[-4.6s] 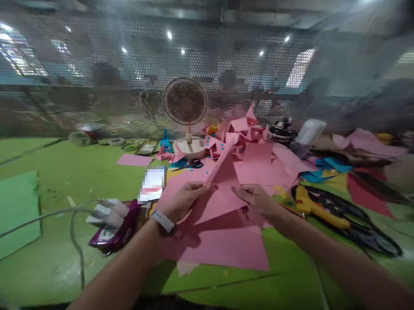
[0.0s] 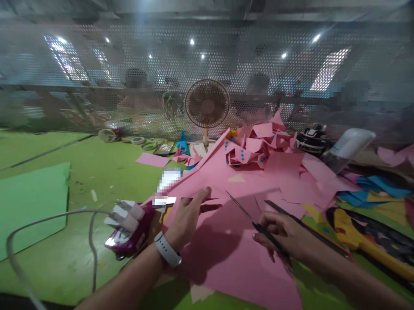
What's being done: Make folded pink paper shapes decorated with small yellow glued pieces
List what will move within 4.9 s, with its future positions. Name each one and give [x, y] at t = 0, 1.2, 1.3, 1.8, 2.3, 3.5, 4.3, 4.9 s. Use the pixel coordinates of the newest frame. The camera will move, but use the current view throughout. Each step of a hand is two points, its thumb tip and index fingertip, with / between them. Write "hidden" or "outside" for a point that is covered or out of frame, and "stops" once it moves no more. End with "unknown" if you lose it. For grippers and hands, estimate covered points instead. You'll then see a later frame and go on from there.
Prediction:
folded pink paper shape: [210, 179] [212, 184] [212, 184] [212, 185] [212, 185] [210, 181] [214, 184] [218, 187]
left hand: [209, 190]/[211, 201] [216, 195]/[217, 209] [215, 194]/[217, 209] [215, 195]/[216, 209] [215, 196]/[216, 210] [214, 195]/[215, 209] [206, 192]/[214, 190] [211, 195]/[220, 197]
right hand: [250, 236]/[263, 237] [248, 237]/[256, 243] [247, 238]/[255, 242] [246, 242]/[254, 244] [248, 238]/[256, 244] [243, 240]/[258, 241] stops

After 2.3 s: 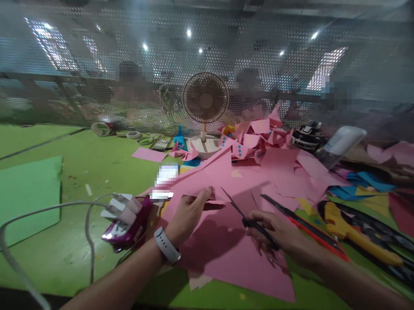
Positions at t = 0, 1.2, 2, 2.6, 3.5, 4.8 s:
folded pink paper shape: [210, 178] [208, 175] [212, 178] [215, 181] [217, 184] [218, 191]
left hand: [213, 189]/[214, 203] [212, 188]/[212, 202] [204, 186]/[211, 184] [210, 188]/[218, 190] [209, 206]/[216, 192] [219, 206]/[225, 201]

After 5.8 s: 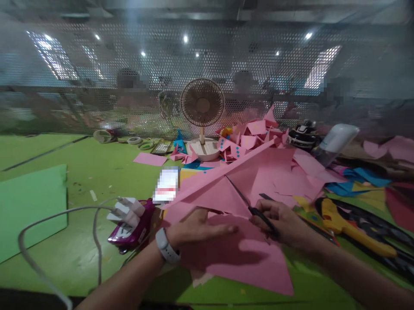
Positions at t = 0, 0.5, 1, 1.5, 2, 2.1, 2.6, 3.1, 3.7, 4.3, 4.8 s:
folded pink paper shape: [221, 190] [226, 189] [210, 189] [208, 178] [233, 205] [230, 218] [229, 233] [229, 234] [228, 235] [230, 232] [230, 229]
black-handled scissors: [252, 209] [255, 209] [246, 182] [243, 183] stops
right hand: [247, 221]/[257, 221] [254, 226]/[264, 221] [249, 188]/[257, 190] [247, 190]/[249, 186] [268, 199]/[261, 181] [265, 217]/[251, 211] [246, 222]/[244, 221] [243, 220]/[238, 214] [243, 222]/[238, 219] [245, 216]/[240, 213] [242, 215]/[241, 213]

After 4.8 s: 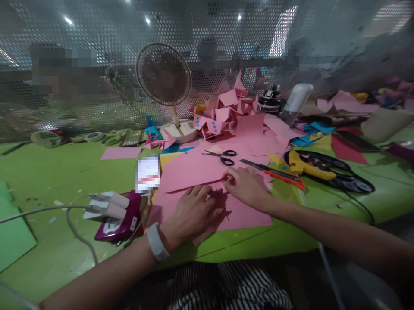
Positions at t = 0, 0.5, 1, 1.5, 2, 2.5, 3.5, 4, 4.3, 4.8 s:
left hand: [223, 211]/[218, 204] [225, 212]/[220, 200] [224, 213]/[222, 198] [225, 212]/[222, 198] [225, 215]/[223, 197] [225, 213]/[223, 200] [227, 216]/[221, 204] [227, 214]/[222, 201] [227, 215]/[224, 202] unknown
right hand: [226, 182]/[224, 181] [233, 211]/[223, 189] [231, 214]/[222, 193] [231, 214]/[222, 193] [231, 214]/[223, 193] [231, 214]/[223, 194] [238, 189]/[244, 193] [228, 197]/[239, 197] [244, 192]/[254, 192] [228, 196]/[238, 196]

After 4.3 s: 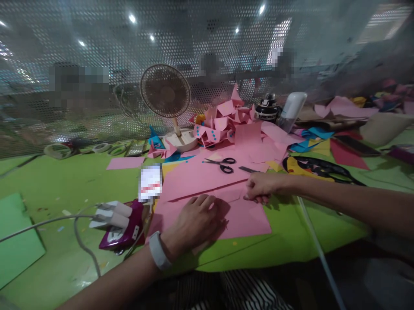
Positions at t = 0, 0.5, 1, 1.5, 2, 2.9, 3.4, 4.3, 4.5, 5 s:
folded pink paper shape: [219, 201] [220, 206] [221, 205] [220, 205] [221, 205] [217, 205] [214, 203] [209, 202] [210, 201] [212, 199]
right hand: [243, 200]/[254, 200] [228, 205]/[238, 204] [228, 204]/[238, 202] [227, 204]/[239, 202] [229, 206]/[241, 203] [238, 202]/[248, 198] [230, 210]/[246, 209] [216, 200]/[222, 203] [218, 201]/[222, 201] [224, 195]/[219, 193]

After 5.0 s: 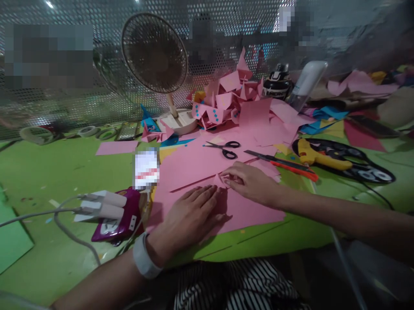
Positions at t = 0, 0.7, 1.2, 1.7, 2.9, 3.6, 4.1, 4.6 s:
left hand: [225, 220]/[224, 196] [224, 221]/[224, 186] [223, 221]/[225, 188] [224, 222]/[226, 189] [220, 225]/[220, 195] [228, 192]/[210, 212] [215, 200]/[196, 216] [213, 184]/[218, 178]
right hand: [228, 181]/[222, 179] [234, 181]/[222, 178] [235, 183]/[222, 179] [235, 183]/[222, 178] [227, 193]/[228, 188] [229, 192]/[231, 191] [229, 192]/[230, 190] [241, 183]/[231, 181]

